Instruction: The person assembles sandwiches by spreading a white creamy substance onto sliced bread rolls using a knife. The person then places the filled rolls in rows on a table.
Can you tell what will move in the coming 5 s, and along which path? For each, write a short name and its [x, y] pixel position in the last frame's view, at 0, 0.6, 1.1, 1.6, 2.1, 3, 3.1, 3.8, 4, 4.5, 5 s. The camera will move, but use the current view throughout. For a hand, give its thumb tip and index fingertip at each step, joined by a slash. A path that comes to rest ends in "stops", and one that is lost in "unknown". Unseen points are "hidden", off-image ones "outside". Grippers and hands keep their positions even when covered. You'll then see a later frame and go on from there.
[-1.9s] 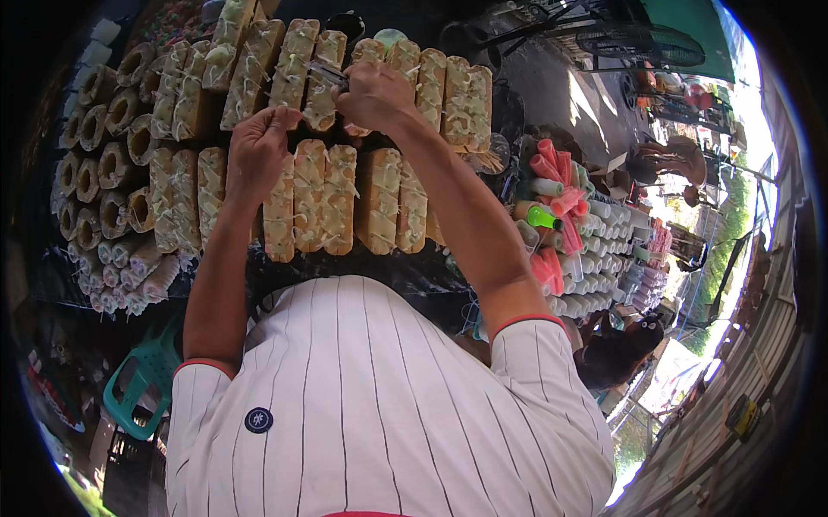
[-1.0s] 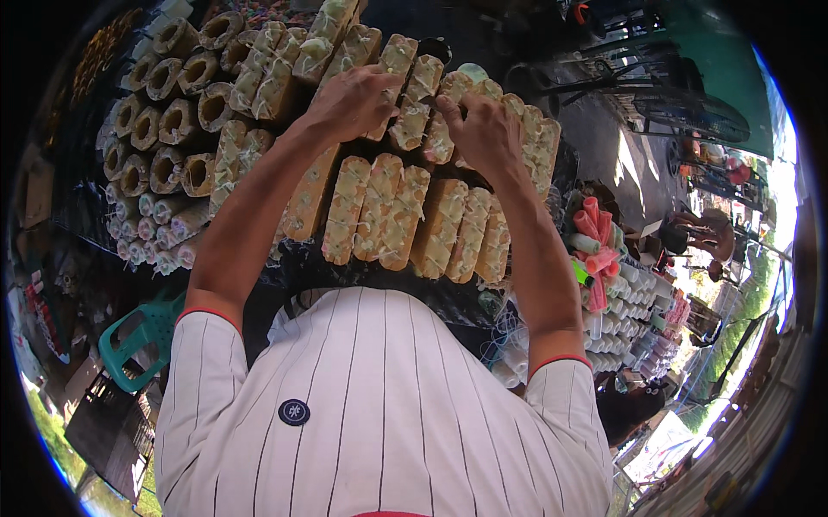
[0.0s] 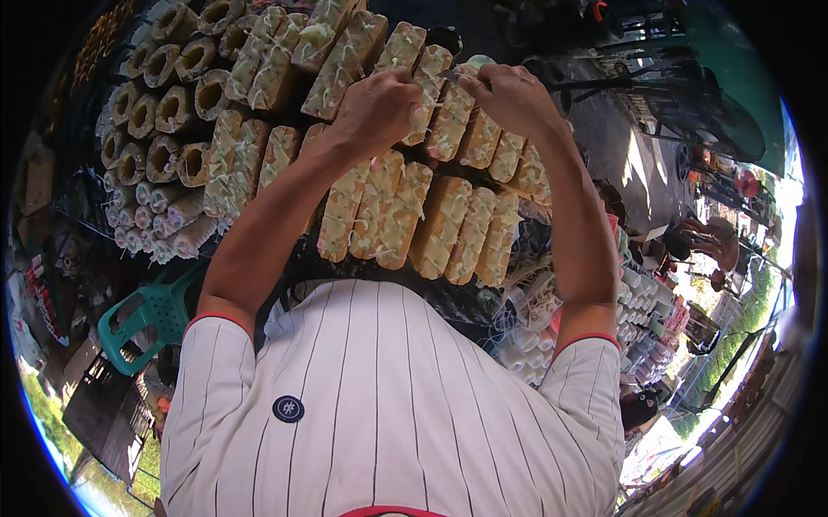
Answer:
small metal knife: [458, 76] [431, 105] [423, 107] [423, 113] [436, 126] [415, 104] [432, 88] [418, 36] [421, 39] [469, 50] [423, 55]
bunch of small thin sticks: hidden [345, 116] hidden hidden hidden [359, 146] [353, 134] hidden hidden hidden hidden
left hand: [410, 102]/[417, 91] [347, 123]/[357, 130] [387, 121]/[381, 119] [393, 130]/[395, 103] [400, 124]/[393, 116] [370, 148]/[371, 154] [367, 140]/[370, 147] [371, 121]/[362, 124] [384, 124]/[366, 111] [391, 129]/[365, 87] [387, 73]/[383, 74]
right hand: [458, 79]/[482, 85] [433, 109]/[461, 108] [420, 110]/[453, 106] [422, 108]/[460, 112] [426, 133]/[438, 114] [407, 123]/[420, 119] [419, 106]/[433, 99] [416, 33]/[441, 33] [418, 36]/[445, 37] [463, 56]/[477, 66] [420, 55]/[446, 63]

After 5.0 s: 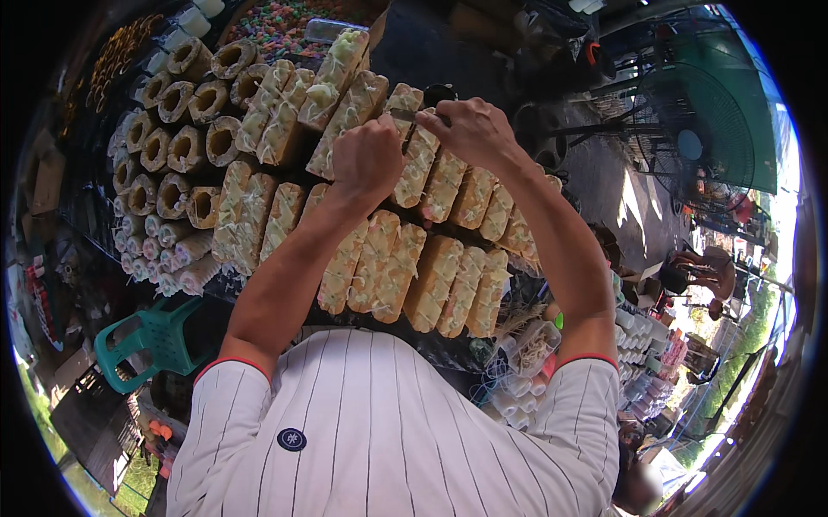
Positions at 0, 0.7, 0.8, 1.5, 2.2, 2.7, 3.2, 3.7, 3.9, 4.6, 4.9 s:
small metal knife: [420, 116] [407, 135] [403, 132] [403, 159] [421, 196] [444, 161] [398, 72] [398, 72] [405, 67] [466, 98] [458, 98]
bunch of small thin sticks: hidden [312, 263] [312, 264] hidden hidden hidden [341, 195] hidden hidden hidden hidden
left hand: [387, 134]/[383, 134] [305, 254]/[293, 252] [307, 257]/[294, 254] [344, 191]/[334, 190] [357, 190]/[354, 171] [350, 156]/[346, 150] [340, 178]/[326, 187] [366, 155]/[365, 152] [377, 127]/[368, 117] [385, 111]/[372, 114] [414, 113]/[397, 116]
right hand: [418, 117]/[442, 123] [412, 135]/[446, 143] [408, 134]/[442, 140] [405, 160]/[441, 163] [424, 202]/[456, 213] [445, 170]/[450, 187] [403, 96]/[401, 85] [402, 99]/[410, 87] [402, 98]/[422, 88] [434, 120]/[436, 121] [431, 122]/[430, 123]

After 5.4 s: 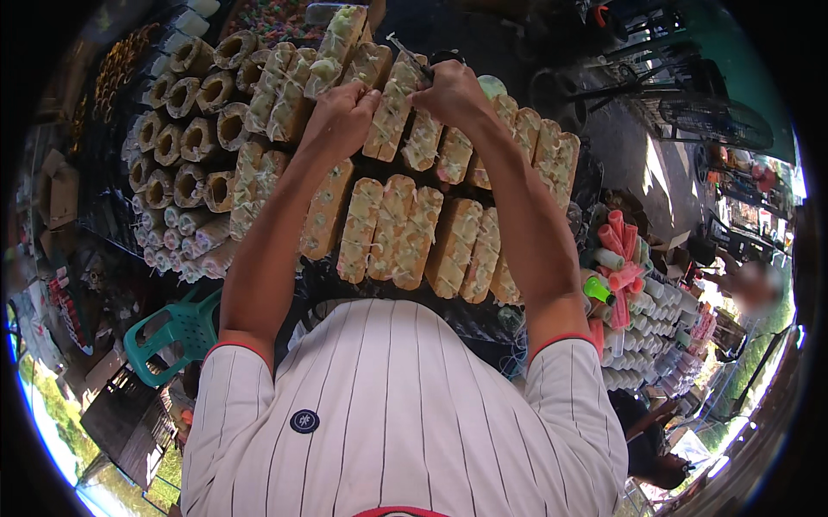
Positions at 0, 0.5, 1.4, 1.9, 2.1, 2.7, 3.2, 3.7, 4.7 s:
small metal knife: [414, 61] [422, 77] [377, 89] [416, 87] [441, 97] [468, 141] stops
bunch of small thin sticks: hidden hidden [362, 162] [368, 172] [357, 199] [305, 314] [324, 323] hidden hidden
left hand: [376, 95]/[367, 98] [380, 93]/[396, 107] [355, 121]/[373, 133] [354, 129]/[376, 132] [355, 150]/[376, 149] [273, 284]/[279, 271] [294, 284]/[298, 291] [355, 328]/[355, 333] [362, 271]/[396, 264]
right hand: [411, 98]/[432, 93] [396, 119]/[398, 118] [406, 116]/[388, 85] [416, 120]/[426, 94] [451, 117]/[463, 87] [332, 315]/[332, 308] [332, 328]/[336, 318] [336, 312]/[343, 296] [399, 257]/[381, 247]

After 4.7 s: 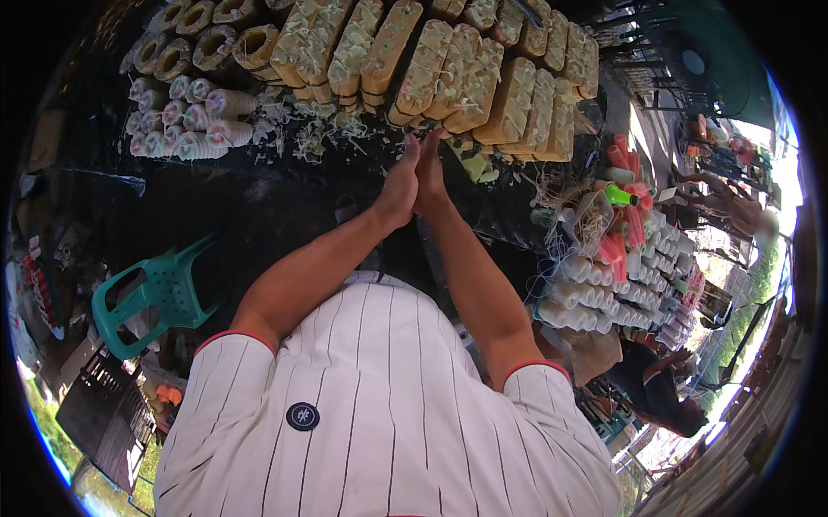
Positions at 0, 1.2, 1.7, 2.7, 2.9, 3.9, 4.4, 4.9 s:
small metal knife: [528, 10] [528, 10] [528, 10] [528, 10] [526, 5] outside outside outside
left hand: [401, 137]/[431, 143] [327, 154]/[333, 144] [336, 150]/[351, 141] [381, 151]/[391, 146] [392, 145]/[398, 139] [428, 69]/[414, 46] outside outside
right hand: [438, 128]/[411, 133] [364, 155]/[363, 150] [354, 162]/[352, 152] [385, 175]/[383, 168] [405, 168]/[394, 166] [532, 9]/[533, 3] outside outside

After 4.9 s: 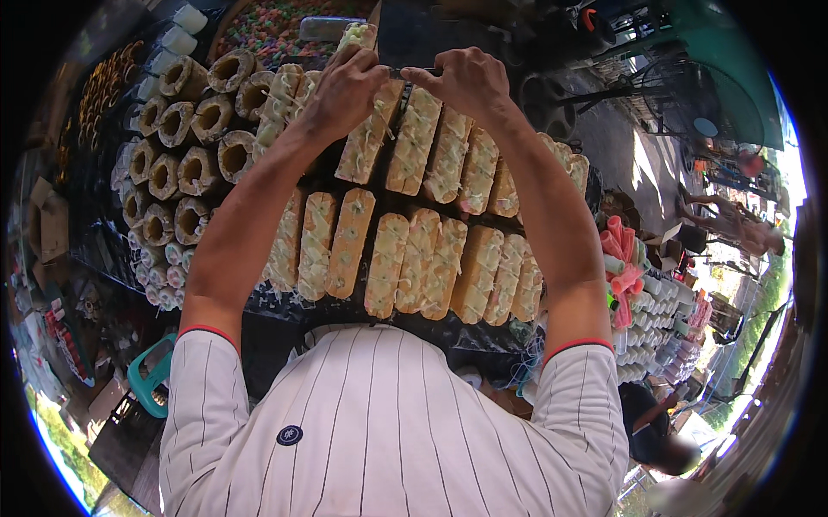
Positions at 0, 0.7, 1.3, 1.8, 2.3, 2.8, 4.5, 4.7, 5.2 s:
small metal knife: [417, 72] [401, 84] [394, 96] [393, 106] [404, 120] [390, 123] [379, 111] [367, 107] [384, 134]
left hand: [373, 83]/[384, 74] [343, 228]/[323, 223] [366, 110]/[366, 98] [352, 127]/[354, 120] [334, 97]/[337, 89] [368, 132]/[359, 128] [305, 310]/[293, 307] [308, 308]/[293, 301] [306, 168]/[328, 169]
right hand: [403, 75]/[445, 76] [390, 95]/[433, 88] [381, 106]/[426, 99] [387, 117]/[435, 114] [396, 129]/[446, 126] [383, 137]/[429, 127] [384, 144]/[407, 135] [391, 131]/[403, 125] [354, 178]/[375, 176]

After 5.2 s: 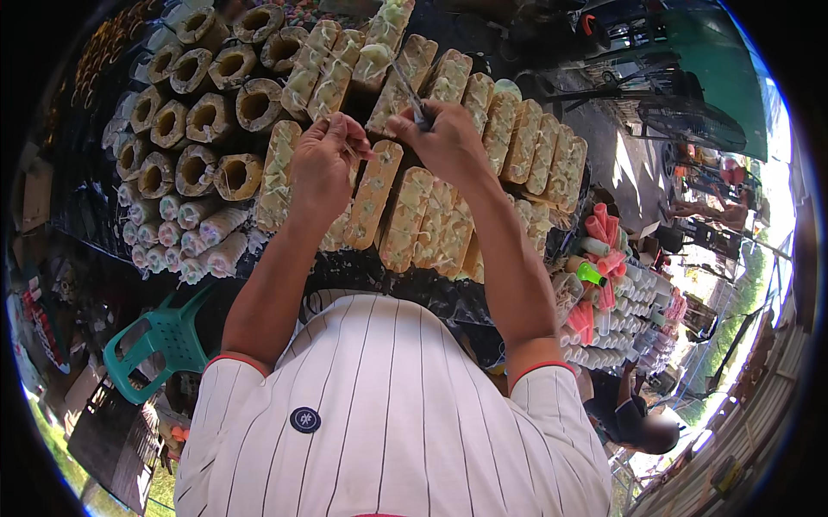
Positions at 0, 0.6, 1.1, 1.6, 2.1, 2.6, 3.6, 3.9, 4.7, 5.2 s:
small metal knife: [413, 97] [462, 81] [480, 62] [471, 56] [446, 56] [446, 56] [420, 89] [415, 89] [416, 95] [479, 113]
left hand: [344, 112]/[364, 116] [398, 89]/[392, 95] [397, 74]/[387, 83] [379, 78]/[369, 73] [409, 53]/[426, 47] [417, 45]/[421, 54] [418, 68]/[411, 64] [402, 29]/[397, 32] [392, 101]/[368, 100] [374, 197]/[364, 216]
right hand: [387, 129]/[404, 132] [423, 91]/[439, 112] [461, 67]/[490, 62] [459, 52]/[487, 61] [443, 66]/[471, 62] [446, 59]/[470, 68] [431, 91]/[450, 106] [422, 94]/[441, 103] [429, 95]/[450, 104] [386, 214]/[385, 197]

